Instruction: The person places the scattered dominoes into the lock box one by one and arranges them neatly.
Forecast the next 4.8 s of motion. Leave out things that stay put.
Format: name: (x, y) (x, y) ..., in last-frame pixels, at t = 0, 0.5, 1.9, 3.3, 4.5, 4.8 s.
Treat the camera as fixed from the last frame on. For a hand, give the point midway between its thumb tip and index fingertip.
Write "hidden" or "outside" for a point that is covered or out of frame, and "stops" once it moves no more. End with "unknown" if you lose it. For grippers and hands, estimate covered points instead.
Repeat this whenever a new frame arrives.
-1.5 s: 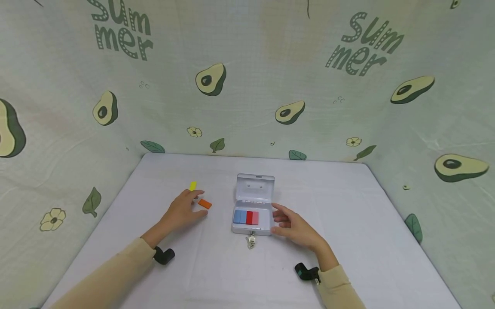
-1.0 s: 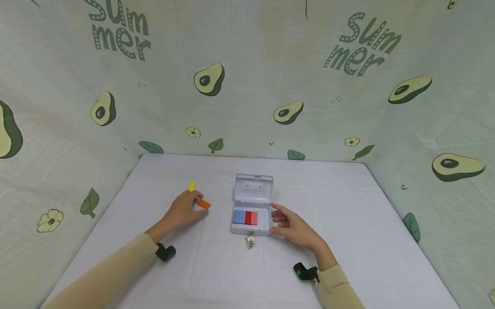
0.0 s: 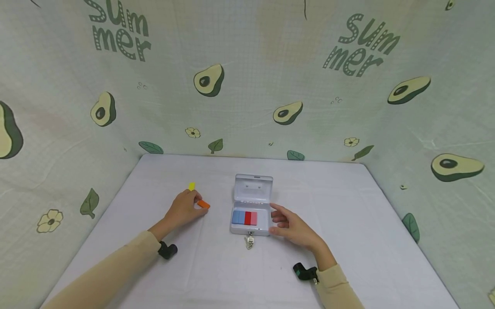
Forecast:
orange domino: (204, 204) (206, 204) (238, 205) (259, 215) (260, 218) (260, 219)
left hand: (202, 208) (205, 207) (239, 208) (261, 219) stops

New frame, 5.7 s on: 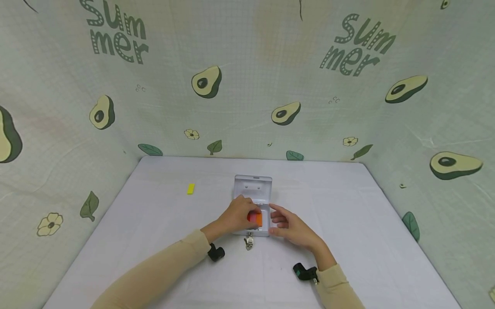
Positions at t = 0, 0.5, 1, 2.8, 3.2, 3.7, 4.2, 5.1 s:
yellow domino: (191, 189) (191, 189) (191, 189) (191, 189) (191, 189) (191, 189) (193, 191) (216, 192)
left hand: (261, 224) (258, 220) (241, 209) (193, 191) (191, 192) (190, 192) (192, 193) (217, 195)

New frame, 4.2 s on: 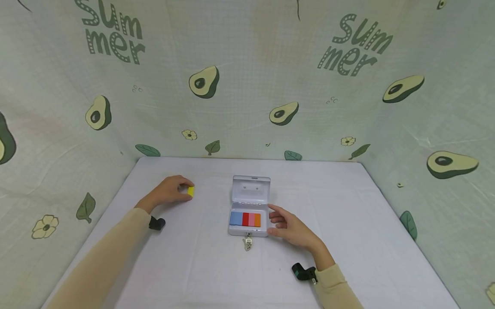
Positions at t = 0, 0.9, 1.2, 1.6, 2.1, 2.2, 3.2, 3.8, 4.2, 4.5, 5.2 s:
yellow domino: (191, 191) (214, 193) (223, 195) (233, 197) (246, 203) (248, 204) (260, 216) (262, 218) stops
left hand: (190, 193) (216, 196) (225, 198) (236, 201) (248, 207) (250, 208) (263, 220) (265, 222) stops

